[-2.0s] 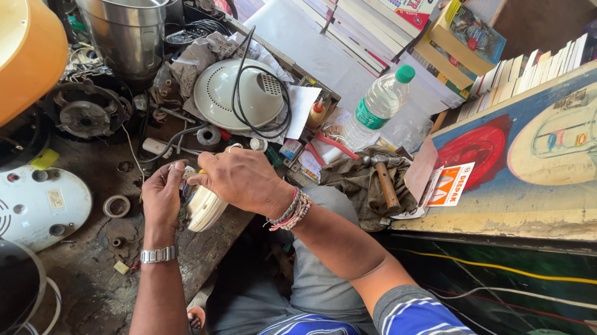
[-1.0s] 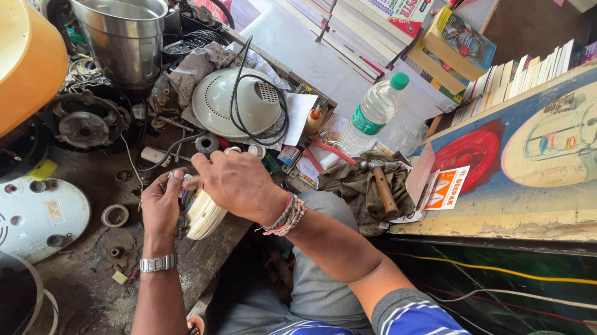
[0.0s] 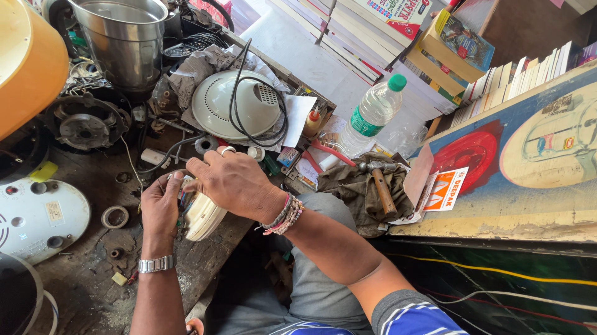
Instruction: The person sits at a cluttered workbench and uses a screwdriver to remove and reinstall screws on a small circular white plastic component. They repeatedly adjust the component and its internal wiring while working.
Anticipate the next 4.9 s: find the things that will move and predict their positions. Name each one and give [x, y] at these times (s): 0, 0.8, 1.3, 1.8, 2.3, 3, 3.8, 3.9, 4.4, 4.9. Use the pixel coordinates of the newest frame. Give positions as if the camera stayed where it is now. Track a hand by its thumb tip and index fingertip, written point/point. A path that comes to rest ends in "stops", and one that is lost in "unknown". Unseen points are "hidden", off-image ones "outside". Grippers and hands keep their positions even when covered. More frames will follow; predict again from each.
round cream fan motor with wires: [203, 216] [201, 218] [202, 217] [201, 216] [207, 204] stops
yellow screwdriver: hidden hidden hidden hidden [217, 146] [226, 184] stops
left hand: [178, 175]/[183, 172] [174, 176]/[179, 173] [176, 176]/[181, 173] [175, 175]/[181, 173] [178, 173]/[181, 180] [175, 167]/[180, 186] [182, 200]/[187, 201] [187, 202]/[191, 200] [182, 197]/[182, 196] [182, 193]/[179, 198]
right hand: [187, 190]/[195, 171] [195, 186]/[189, 172] [190, 190]/[178, 173] [199, 189]/[184, 177] [219, 151]/[217, 118] [229, 208]/[212, 181] [235, 206]/[215, 181] stops

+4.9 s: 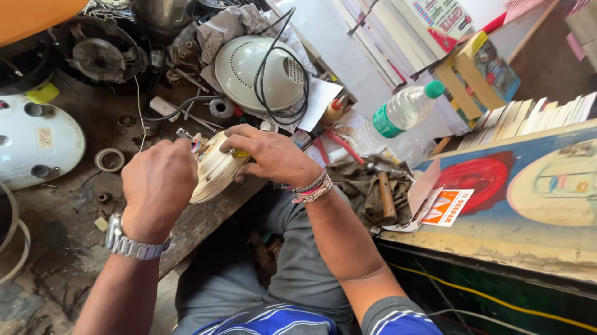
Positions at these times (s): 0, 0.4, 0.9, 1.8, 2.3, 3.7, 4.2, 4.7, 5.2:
green-handled screwdriver: hidden [197, 129] [157, 155] [190, 152] hidden [193, 148] [190, 145] [187, 141] [183, 137]
left hand: [190, 150]/[185, 155] [177, 146]/[182, 141] [174, 155]/[172, 141] [200, 154]/[192, 147] [203, 153]/[195, 150] [200, 145]/[191, 148] [211, 136]/[212, 138] [208, 142]/[196, 139] [188, 127]/[196, 111]

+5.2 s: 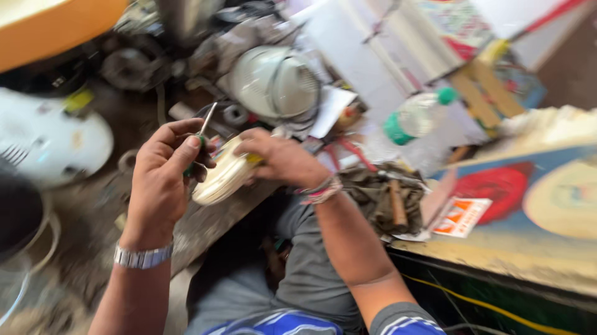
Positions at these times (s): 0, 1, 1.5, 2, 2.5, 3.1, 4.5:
round cream fan motor with wires: [226, 173] [214, 174] [209, 174] stops
yellow screwdriver: [253, 159] [243, 160] [250, 163] [256, 166] [253, 173] [245, 174] [242, 183]
green-handled screwdriver: [199, 141] hidden hidden [166, 188] [178, 172] [202, 188] [194, 192]
left hand: [204, 132]/[212, 117] [178, 197]/[179, 193] [208, 200]/[190, 193] [186, 177]/[176, 177] [194, 157]/[192, 153] [214, 181]/[209, 174] [207, 184]/[204, 178]
right hand: [246, 180]/[237, 153] [223, 197]/[230, 145] [237, 193]/[228, 176] [247, 172]/[253, 159] [260, 170]/[260, 169] [259, 163]/[252, 175] [257, 170]/[251, 169]

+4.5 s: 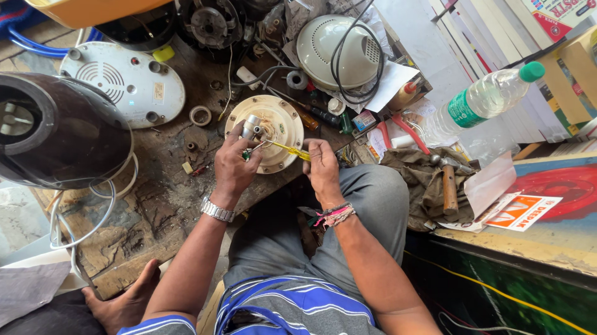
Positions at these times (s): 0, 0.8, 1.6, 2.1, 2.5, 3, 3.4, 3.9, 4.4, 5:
yellow screwdriver: [293, 151] [298, 149] [292, 147] [297, 151] [292, 150] [283, 149] [281, 148] [282, 149] [294, 147] [310, 127]
green-handled screwdriver: [250, 153] [243, 158] [253, 153] [246, 152] [243, 152] [244, 155] [242, 154] [243, 152] [223, 158] hidden
left hand: [262, 146]/[259, 141] [255, 150]/[253, 146] [263, 150]/[260, 144] [259, 148]/[255, 140] [256, 147]/[252, 141] [256, 151]/[253, 143] [256, 150]/[251, 143] [258, 149]/[253, 142] [243, 155]/[243, 149] [268, 128]/[249, 107]
right hand: [309, 140]/[303, 139] [303, 151]/[301, 146] [305, 144]/[301, 144] [296, 149]/[293, 143] [296, 150]/[292, 146] [283, 155]/[291, 152] [285, 155]/[292, 156] [282, 154]/[294, 155] [297, 158]/[304, 151] [300, 136]/[321, 131]

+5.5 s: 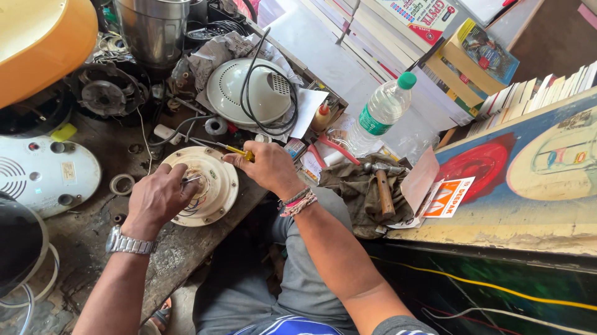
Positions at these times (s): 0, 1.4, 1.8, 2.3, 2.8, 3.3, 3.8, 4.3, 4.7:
round cream fan motor with wires: [201, 186] [215, 155] [216, 155] [218, 155] [211, 152] [212, 151] [212, 148] [218, 155] [218, 153]
yellow screwdriver: [240, 152] [232, 156] [226, 163] [226, 163] [221, 162] [215, 162] [221, 161] [228, 161] [221, 166]
left hand: [197, 184]/[182, 171] [186, 156]/[190, 149] [186, 157]/[190, 151] [187, 158]/[193, 152] [184, 167]/[190, 160] [184, 165]/[189, 159] [186, 165]/[189, 158] [182, 159]/[192, 166] [183, 158]/[193, 170]
right hand: [226, 160]/[249, 159] [231, 161]/[234, 150] [223, 162]/[230, 158] [220, 162]/[229, 159] [215, 173]/[211, 168] [213, 173]/[226, 146] [211, 168]/[203, 152] [226, 165]/[230, 154] [219, 170]/[222, 161]

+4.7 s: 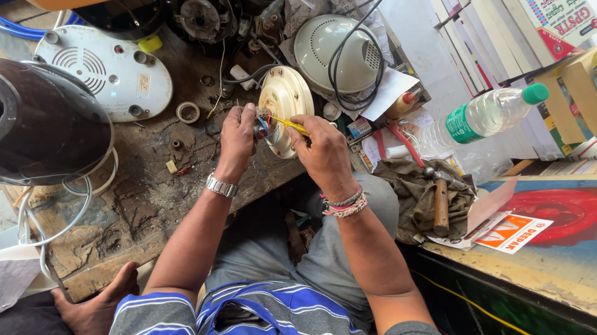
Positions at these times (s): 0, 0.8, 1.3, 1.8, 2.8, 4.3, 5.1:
round cream fan motor with wires: [285, 110] [285, 107] [280, 96] [272, 95] [274, 92] [269, 89] [268, 87]
yellow screwdriver: [292, 125] [280, 123] [265, 113] [265, 116] [270, 111] [299, 95] [285, 111]
left hand: [251, 104]/[255, 119] [249, 106]/[258, 122] [244, 97]/[256, 111] [236, 90]/[245, 106] [239, 90]/[249, 106] [235, 73]/[238, 92] [219, 84]/[212, 78]
right hand: [289, 129]/[294, 120] [280, 133]/[285, 117] [266, 135]/[270, 118] [268, 129]/[271, 113] [267, 113]/[275, 107] [283, 100]/[292, 76] [268, 116]/[276, 74]

